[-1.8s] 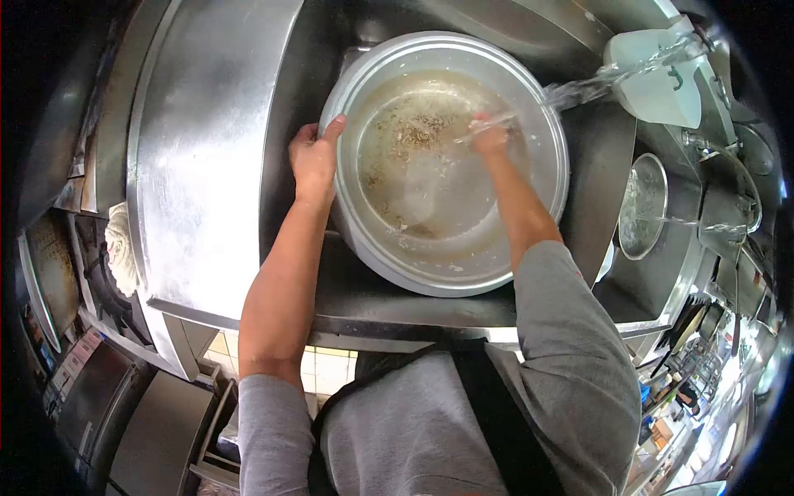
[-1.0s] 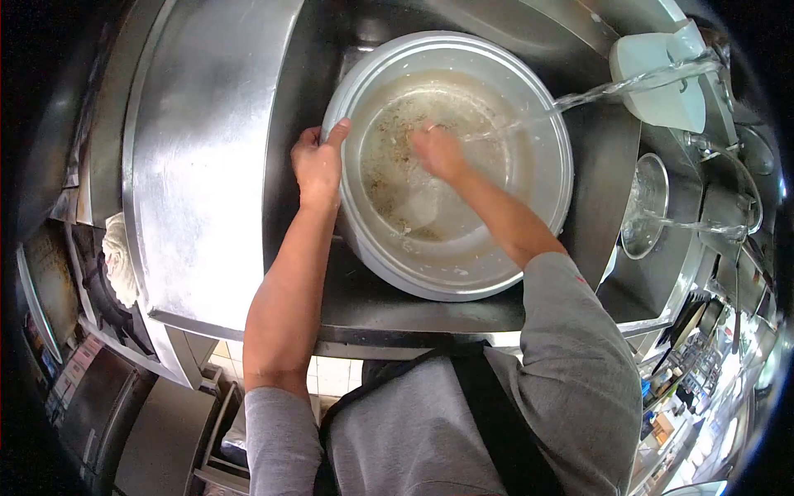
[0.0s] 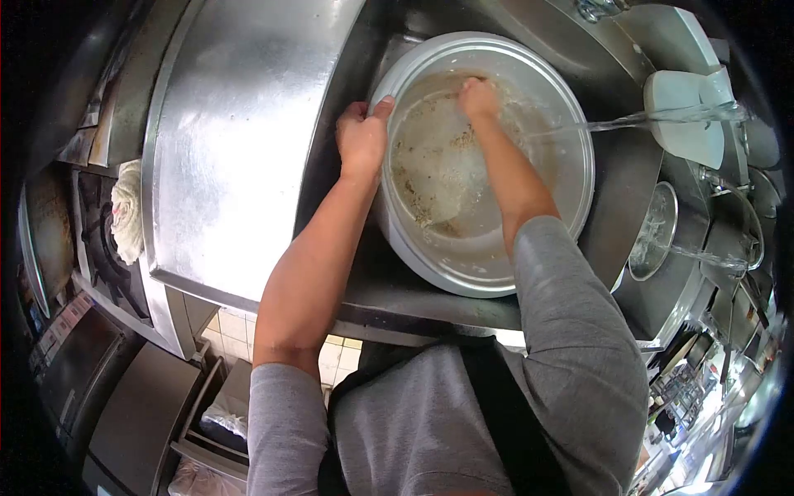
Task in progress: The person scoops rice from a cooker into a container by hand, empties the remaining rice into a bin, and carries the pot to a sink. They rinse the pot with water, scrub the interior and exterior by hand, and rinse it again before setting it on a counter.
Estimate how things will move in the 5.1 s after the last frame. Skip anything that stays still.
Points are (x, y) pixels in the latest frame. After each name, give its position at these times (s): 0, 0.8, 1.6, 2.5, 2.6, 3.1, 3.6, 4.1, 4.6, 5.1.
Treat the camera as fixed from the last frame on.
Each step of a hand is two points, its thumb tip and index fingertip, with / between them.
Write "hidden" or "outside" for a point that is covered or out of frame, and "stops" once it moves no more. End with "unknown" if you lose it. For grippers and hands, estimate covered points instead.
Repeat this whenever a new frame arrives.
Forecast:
right hand: (455, 88)/(456, 88) (450, 138)/(451, 135) (511, 144)/(511, 136) (512, 151)/(519, 148) (508, 137)/(515, 135) (476, 147)/(481, 150) (455, 187)/(456, 187) (431, 215)/(428, 210) (443, 236)/(442, 231) (522, 177)/(519, 163)

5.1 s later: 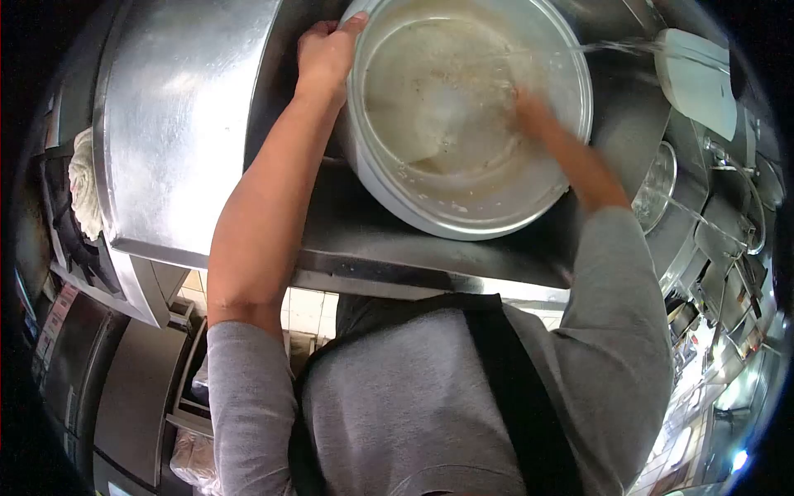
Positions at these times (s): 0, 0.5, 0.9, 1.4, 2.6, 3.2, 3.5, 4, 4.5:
large metal rice cooker pot: (465, 104) (471, 107) (475, 96) (478, 91) (511, 98) (516, 90) (510, 86) (520, 97) (569, 135)
small round white cap: hidden hidden hidden hidden hidden hidden outside outside (639, 5)
left hand: (363, 18)/(351, 28) (365, 16)/(355, 27) (364, 15)/(357, 27) (362, 16)/(353, 29) (435, 59)/(401, 20) (441, 62)/(402, 2) (432, 66)/(392, 4) (436, 57)/(393, 3) (512, 93)/(470, 31)
right hand: (513, 116)/(509, 100) (390, 131)/(392, 137) (414, 162)/(414, 160) (508, 37)/(508, 36) (429, 49)/(432, 41) (416, 43)/(418, 40) outside (381, 180)/(380, 175) outside

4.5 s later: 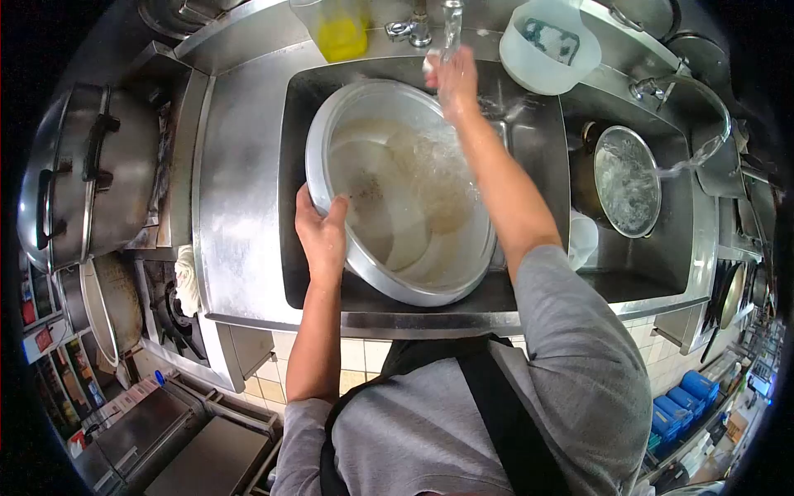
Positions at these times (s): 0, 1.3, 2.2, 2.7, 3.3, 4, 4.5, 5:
large metal rice cooker pot: (401, 191) (385, 185) (413, 183) (421, 180) (439, 185) (424, 137) (466, 149) (471, 156)
small round white cap: (429, 66) hidden (456, 37) stops
chrome faucet knob: (397, 30) hidden (378, 30) (388, 35) (400, 29) stops
left hand: (342, 194)/(325, 178) (458, 144)/(435, 122) (340, 168)/(313, 149) (354, 170)/(328, 151) (378, 136)/(362, 114) (312, 107)/(316, 61) (403, 134)/(404, 103) (422, 147)/(418, 122)
right hand: (431, 56)/(440, 50) (411, 235)/(414, 227) (370, 37)/(369, 35) (375, 48)/(381, 46) (538, 37)/(537, 32) (660, 95)/(661, 90) (654, 83)/(646, 97) (543, 30)/(551, 38)

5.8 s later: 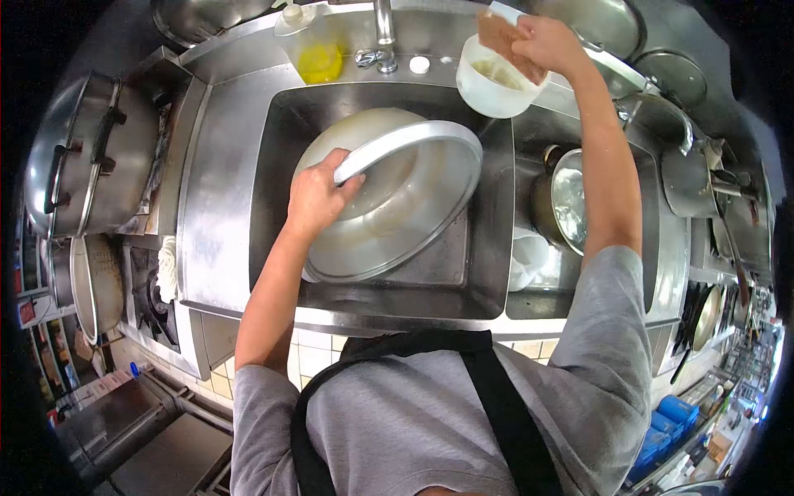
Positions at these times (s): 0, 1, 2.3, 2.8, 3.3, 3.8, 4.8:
large metal rice cooker pot: (386, 195) (362, 211) (369, 204) (376, 197) (361, 209) stops
green and brown scouring sponge: (506, 43) (432, 121) (451, 121) hidden hidden hidden hidden
left hand: (361, 181)/(351, 162) (330, 201)/(329, 179) (317, 222)/(309, 207) (325, 207)/(321, 186) (305, 210)/(303, 191) (307, 203)/(302, 184) (302, 215)/(292, 201)
right hand: (522, 39)/(531, 38) (416, 120)/(422, 119) (431, 115)/(438, 117) (390, 112)/(394, 118) (389, 124)/(393, 131) (372, 126)/(377, 134) (406, 126)/(406, 130)

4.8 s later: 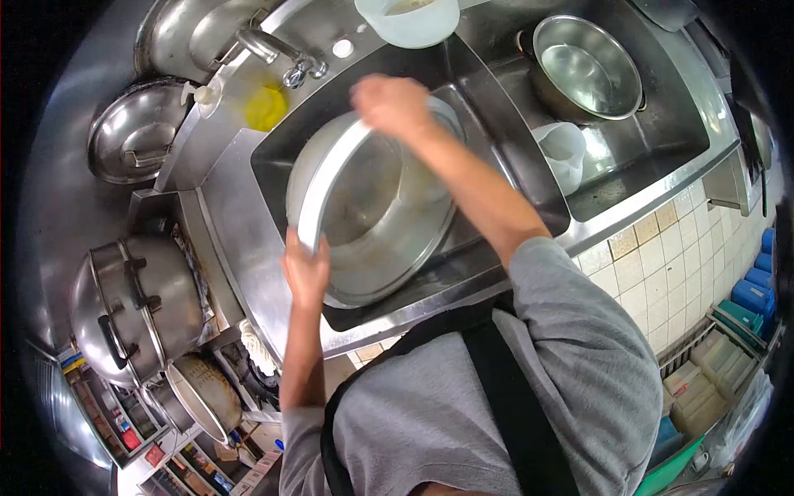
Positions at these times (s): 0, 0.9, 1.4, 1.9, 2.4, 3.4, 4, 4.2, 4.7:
large metal rice cooker pot: (375, 202) (372, 203) (374, 201) (374, 199) (376, 199) (383, 202) (367, 199) (368, 187) (343, 187)
green and brown scouring sponge: hidden (422, 106) (439, 114) (438, 115) (430, 113) (492, 166) (467, 98) (454, 70) outside
chrome faucet knob: (294, 76) (294, 76) (294, 76) (294, 76) (294, 76) (294, 76) (288, 82) (286, 84) (282, 88)
left hand: (324, 239)/(308, 233) (322, 249)/(307, 255) (320, 240)/(305, 243) (324, 249)/(311, 250) (323, 238)/(308, 243) (324, 253)/(307, 259) (321, 218)/(305, 223) (324, 214)/(310, 219) (311, 216)/(300, 225)
right hand: (356, 106)/(361, 109) (403, 79)/(404, 91) (420, 83)/(417, 98) (424, 85)/(420, 94) (413, 85)/(411, 96) (483, 137)/(481, 144) outside (344, 46)/(345, 36) (280, 92)/(284, 92)

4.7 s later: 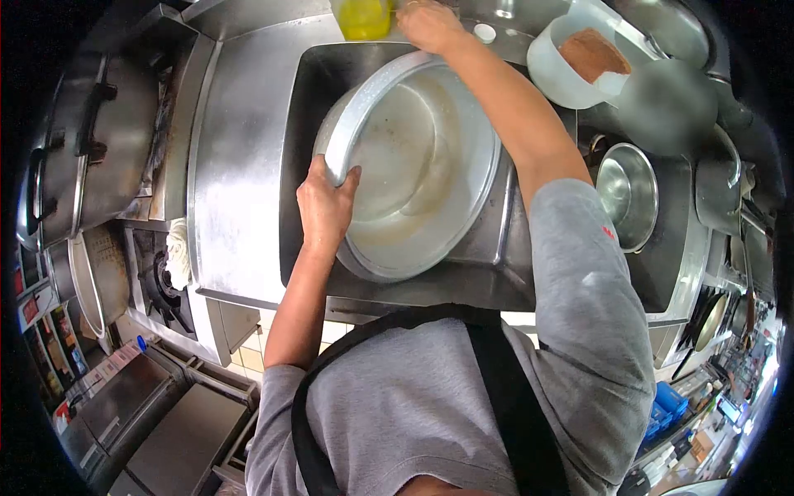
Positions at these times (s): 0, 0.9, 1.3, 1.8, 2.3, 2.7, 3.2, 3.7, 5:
large metal rice cooker pot: (408, 165) (425, 194) (437, 197) (440, 198) (442, 194) (435, 195) (431, 194) (442, 187) (452, 189)
chrome faucet knob: (408, 17) (428, 18) stops
left hand: (355, 170)/(333, 169) (415, 154)/(391, 140) (475, 108)/(474, 91) (490, 91)/(501, 81) (497, 96)/(496, 82) (431, 131)/(430, 107) (419, 155)/(397, 134) (393, 154)/(380, 131) (409, 152)/(388, 136)
right hand: (407, 21)/(408, 22) (441, 77)/(453, 76) (449, 57)/(434, 53) (452, 42)/(440, 46) (462, 38)/(460, 44) (458, 79)/(457, 82) (430, 73)/(448, 86) (431, 80)/(437, 81) (404, 98)/(414, 103)

